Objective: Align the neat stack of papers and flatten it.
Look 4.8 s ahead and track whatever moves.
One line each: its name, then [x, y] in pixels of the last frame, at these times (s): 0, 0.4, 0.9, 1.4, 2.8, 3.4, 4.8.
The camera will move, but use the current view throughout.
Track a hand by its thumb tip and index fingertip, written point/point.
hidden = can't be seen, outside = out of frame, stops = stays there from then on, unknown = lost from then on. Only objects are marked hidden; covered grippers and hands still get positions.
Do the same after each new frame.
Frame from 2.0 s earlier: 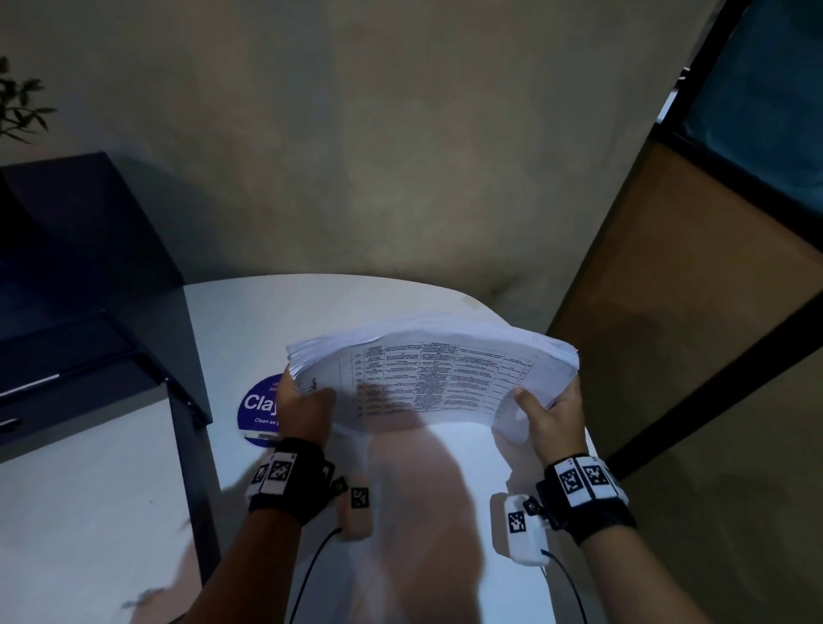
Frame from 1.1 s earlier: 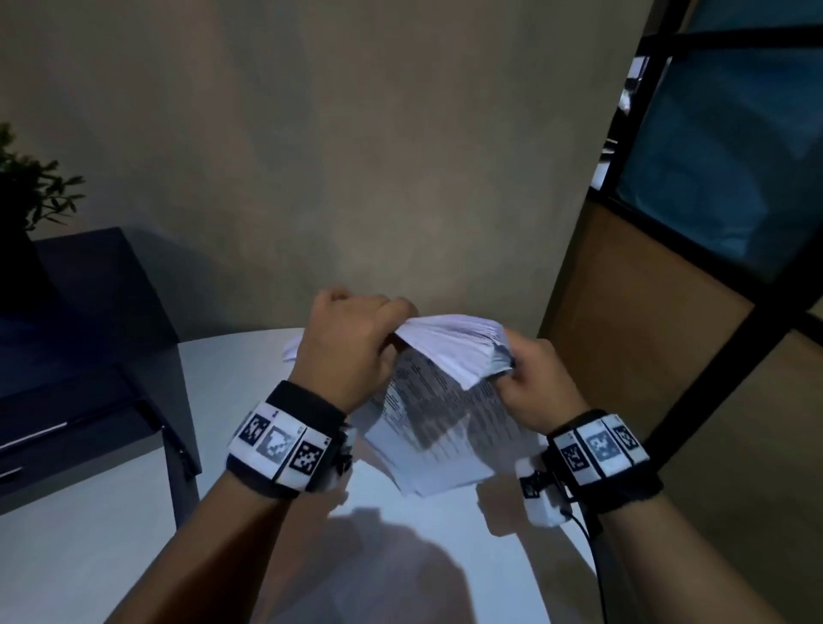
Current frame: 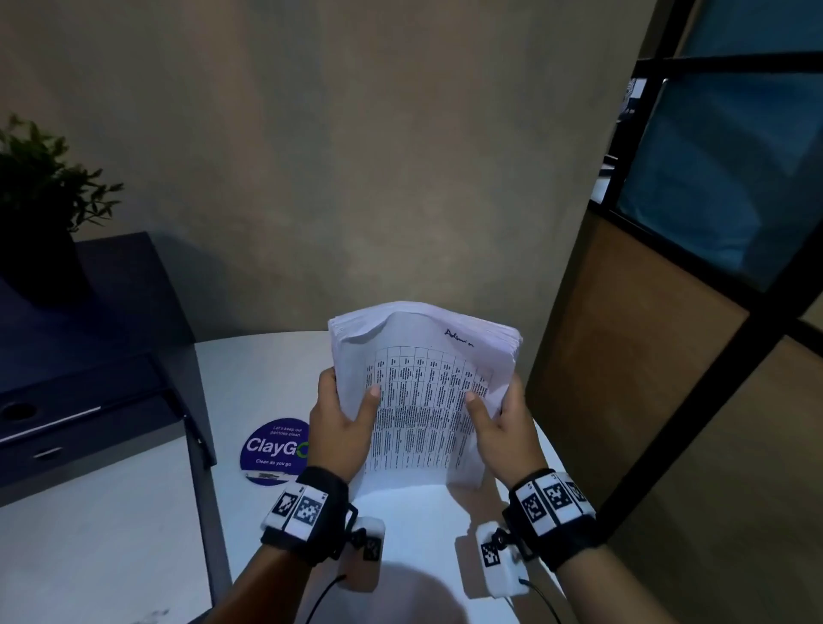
stack of printed white papers: [423, 396] [421, 399] [421, 394] [421, 399] [426, 374] [425, 393] [416, 390]
left hand: [378, 386]/[355, 370] [354, 314]/[350, 317] [338, 313]/[354, 322] [376, 353]/[333, 315] [370, 409]/[355, 385] [372, 363]/[354, 342] [357, 316]/[358, 325]
right hand: [469, 391]/[486, 366] [476, 335]/[496, 319] [494, 319]/[492, 327] [471, 359]/[486, 336] [471, 386]/[481, 366] [477, 382]/[499, 353] [392, 327]/[401, 325]

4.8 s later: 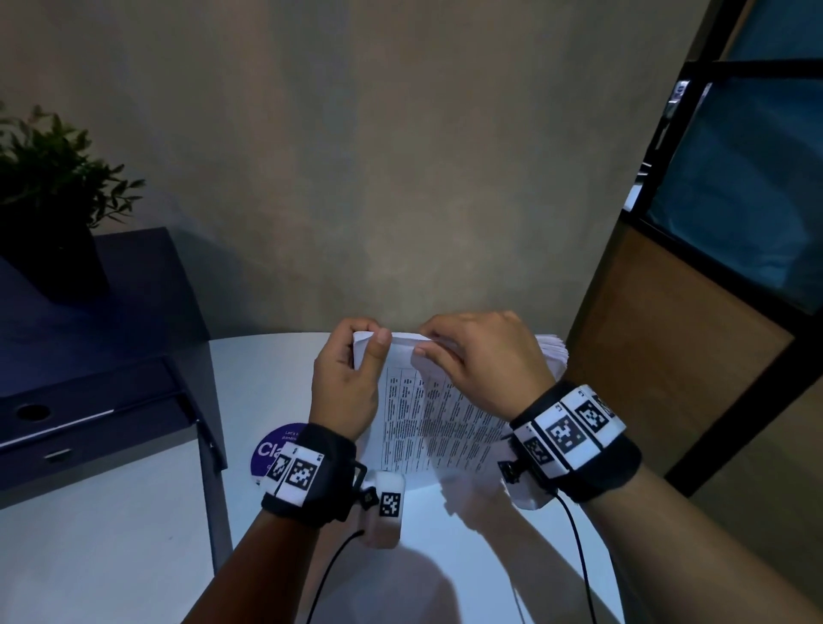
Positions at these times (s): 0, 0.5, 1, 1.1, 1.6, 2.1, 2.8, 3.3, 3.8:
stack of printed white papers: [441, 412] [449, 407] [450, 412] [452, 416] [452, 436] [449, 411] [445, 406] [452, 410] [468, 431]
left hand: [381, 330]/[382, 339] [378, 331]/[382, 336] [369, 319]/[385, 329] [367, 318]/[385, 328] [372, 343]/[392, 358] [388, 342]/[380, 325] [398, 407]/[374, 392] [396, 351]/[365, 294] [377, 387]/[379, 371]
right hand: [418, 344]/[426, 340] [512, 343]/[518, 338] [531, 334]/[516, 341] [532, 334]/[517, 339] [537, 333]/[516, 336] [505, 377]/[507, 361] [480, 423]/[490, 405] [503, 390]/[487, 370] [545, 404]/[583, 373]

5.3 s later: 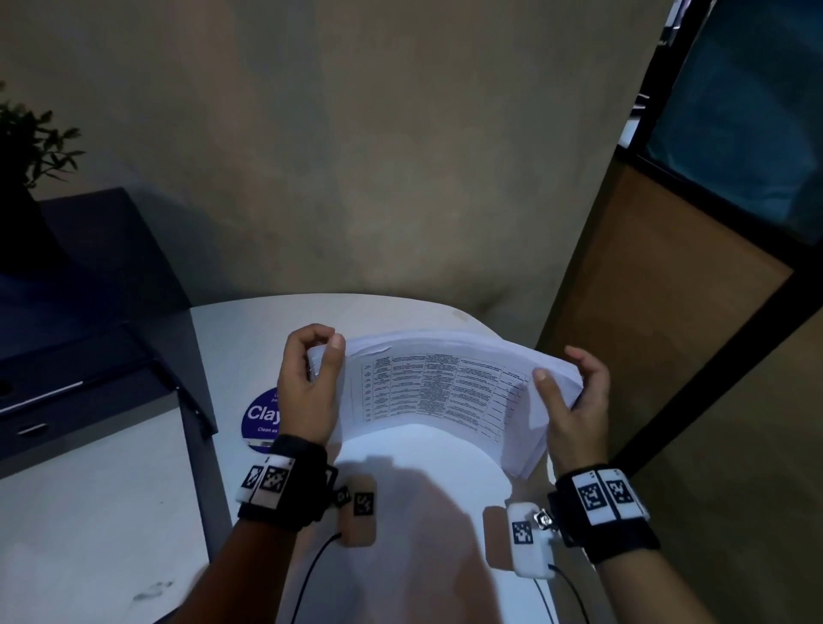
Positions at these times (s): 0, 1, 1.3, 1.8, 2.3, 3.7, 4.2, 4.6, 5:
stack of printed white papers: [441, 389] [441, 382] [440, 381] [438, 381] [443, 386] [448, 389] [438, 369] [444, 371] [442, 361]
left hand: [340, 341]/[335, 338] [367, 386]/[327, 338] [358, 371]/[345, 343] [351, 373]/[336, 347] [362, 379]/[339, 349] [359, 367]/[349, 346] [378, 334]/[372, 319] [417, 289]/[348, 207] [390, 319]/[372, 288]
right hand: [536, 374]/[565, 354] [526, 401]/[564, 365] [532, 384]/[552, 361] [534, 386]/[557, 356] [542, 378]/[566, 353] [374, 372]/[400, 313] [461, 366]/[464, 316] [477, 318]/[484, 291] [490, 328]/[502, 295]

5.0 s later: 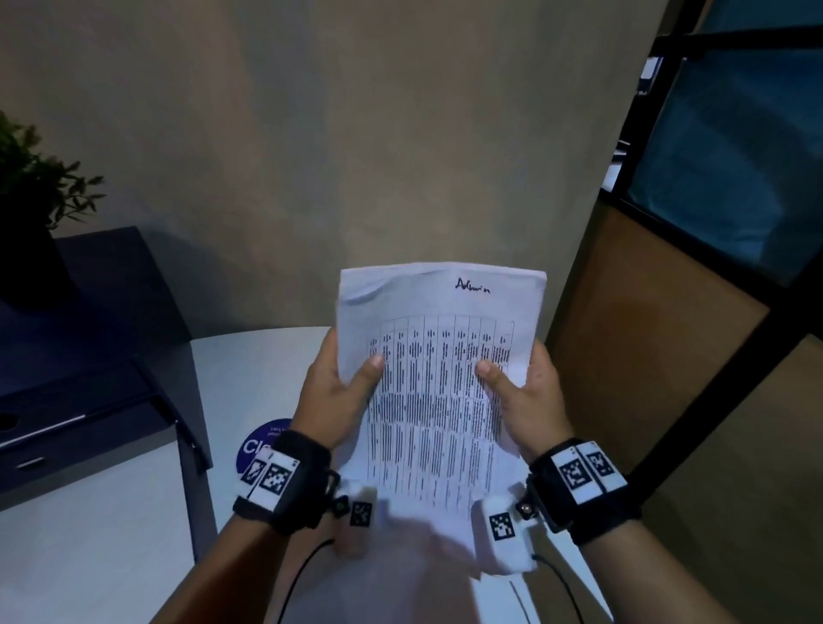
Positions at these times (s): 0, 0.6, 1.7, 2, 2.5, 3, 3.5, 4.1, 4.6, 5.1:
stack of printed white papers: [436, 396] [415, 383] [410, 395] [412, 394] [403, 392] [409, 398] [412, 403] [413, 385] [406, 392] [432, 376]
left hand: [387, 356]/[370, 325] [366, 364]/[360, 355] [319, 310]/[335, 325] [315, 306]/[332, 329] [309, 302]/[327, 333] [352, 341]/[329, 316] [367, 359]/[363, 348] [369, 368]/[359, 359] [372, 391]/[359, 379] [371, 459]/[374, 435]
right hand: [482, 364]/[493, 333] [469, 385]/[474, 372] [488, 309]/[483, 333] [490, 308]/[483, 334] [467, 319]/[478, 321] [466, 337]/[482, 331] [453, 365]/[462, 347] [451, 362]/[460, 351] [444, 394]/[448, 389] [468, 390]/[471, 356]

